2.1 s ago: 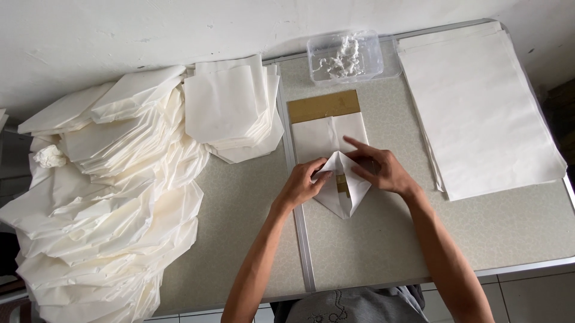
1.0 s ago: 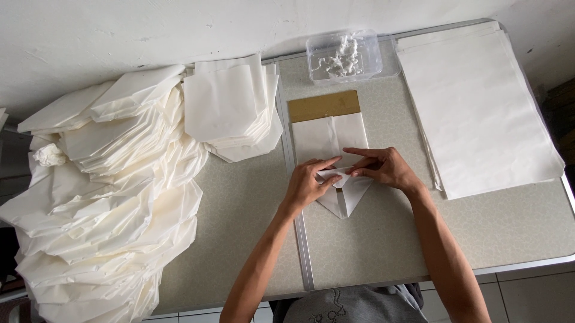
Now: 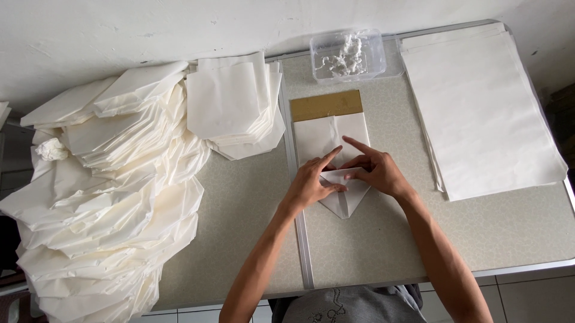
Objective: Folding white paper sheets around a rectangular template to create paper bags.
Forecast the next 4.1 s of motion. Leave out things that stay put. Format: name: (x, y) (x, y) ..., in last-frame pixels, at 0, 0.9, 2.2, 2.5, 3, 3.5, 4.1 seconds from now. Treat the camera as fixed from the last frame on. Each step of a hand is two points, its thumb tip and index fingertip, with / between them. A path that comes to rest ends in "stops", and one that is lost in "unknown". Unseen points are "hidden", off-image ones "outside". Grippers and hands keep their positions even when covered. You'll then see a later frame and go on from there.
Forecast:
left hand: (347, 191)/(340, 147) (331, 182)/(330, 147) (319, 168)/(328, 146) (329, 175)/(330, 146) (332, 173)/(328, 144) (325, 170)/(331, 145) (317, 175)/(327, 146)
right hand: (346, 178)/(345, 136) (338, 170)/(345, 131) (350, 169)/(347, 127) (345, 176)/(350, 126) (344, 175)/(354, 126) (348, 170)/(346, 134) (352, 173)/(353, 127)

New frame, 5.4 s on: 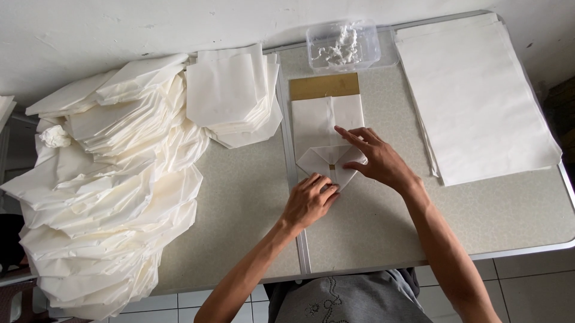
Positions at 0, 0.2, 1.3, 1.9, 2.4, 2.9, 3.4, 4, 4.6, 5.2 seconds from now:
left hand: (336, 194)/(334, 189) (337, 191)/(334, 189) (316, 177)/(315, 178) (317, 183)/(318, 176) (339, 199)/(337, 194) (338, 190)/(339, 190) (339, 186)/(339, 186) (317, 193)/(313, 184) (314, 188)/(312, 185) (313, 185)/(312, 183)
right hand: (345, 169)/(340, 130) (346, 183)/(335, 151) (347, 184)/(339, 159) (355, 183)/(351, 142) (354, 183)/(342, 150) (348, 183)/(332, 146) (341, 180)/(341, 140) (347, 184)/(339, 152) stops

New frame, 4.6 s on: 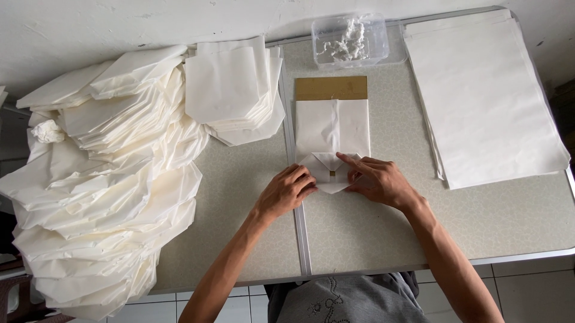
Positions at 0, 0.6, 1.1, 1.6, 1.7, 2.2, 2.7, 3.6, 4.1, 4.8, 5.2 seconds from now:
left hand: (315, 188)/(313, 185) (314, 185)/(313, 183) (324, 179)/(312, 182) (314, 174)/(314, 171) (313, 175)/(314, 170) (317, 171)/(319, 166) (327, 181)/(324, 167) (335, 193)/(334, 192) (335, 171)/(335, 170) (319, 179)/(324, 165) (319, 174)/(320, 160)
right hand: (347, 187)/(339, 155) (346, 182)/(342, 152) (344, 175)/(339, 151) (356, 168)/(352, 144) (354, 172)/(349, 147) (352, 175)/(350, 143) (339, 187)/(343, 143) (354, 175)/(349, 142) (354, 184)/(343, 151) (345, 175)/(341, 149) (344, 172)/(338, 151)

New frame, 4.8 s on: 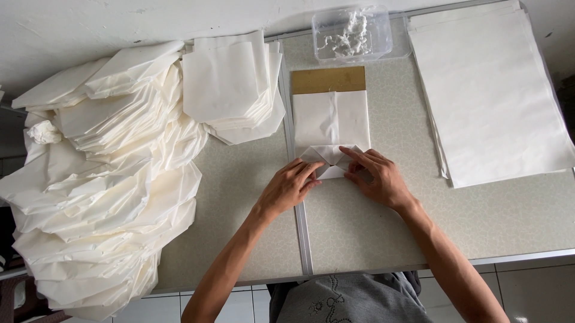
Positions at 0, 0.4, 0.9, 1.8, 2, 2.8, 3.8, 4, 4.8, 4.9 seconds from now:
left hand: (320, 179)/(325, 164) (320, 173)/(320, 159) (320, 170)/(313, 150) (338, 174)/(320, 138) (328, 171)/(318, 130) (338, 177)/(320, 132) (330, 164)/(325, 141) (329, 163)/(324, 140) (330, 161)/(329, 157) (331, 162)/(329, 153)
right hand: (346, 174)/(342, 148) (345, 171)/(340, 150) (333, 171)/(340, 141) (335, 169)/(353, 120) (338, 169)/(349, 117) (362, 170)/(350, 124) (338, 165)/(347, 122) (341, 168)/(347, 123) (344, 163)/(340, 126) (343, 163)/(341, 123)

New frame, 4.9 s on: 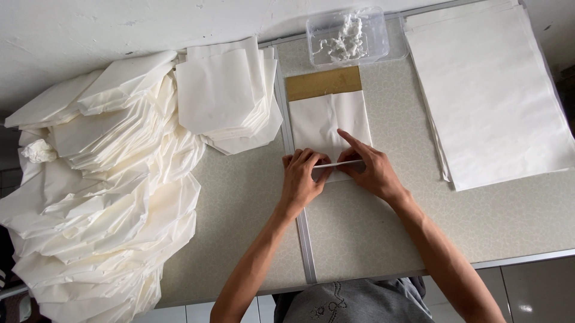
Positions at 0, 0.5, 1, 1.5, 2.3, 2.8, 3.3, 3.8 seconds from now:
right hand: (344, 171)/(340, 131) (338, 184)/(338, 135) (335, 178)/(336, 134) (344, 163)/(346, 129) (343, 99)/(345, 71) (326, 77)/(329, 41) (333, 82)/(333, 50) (360, 33)/(355, 30)

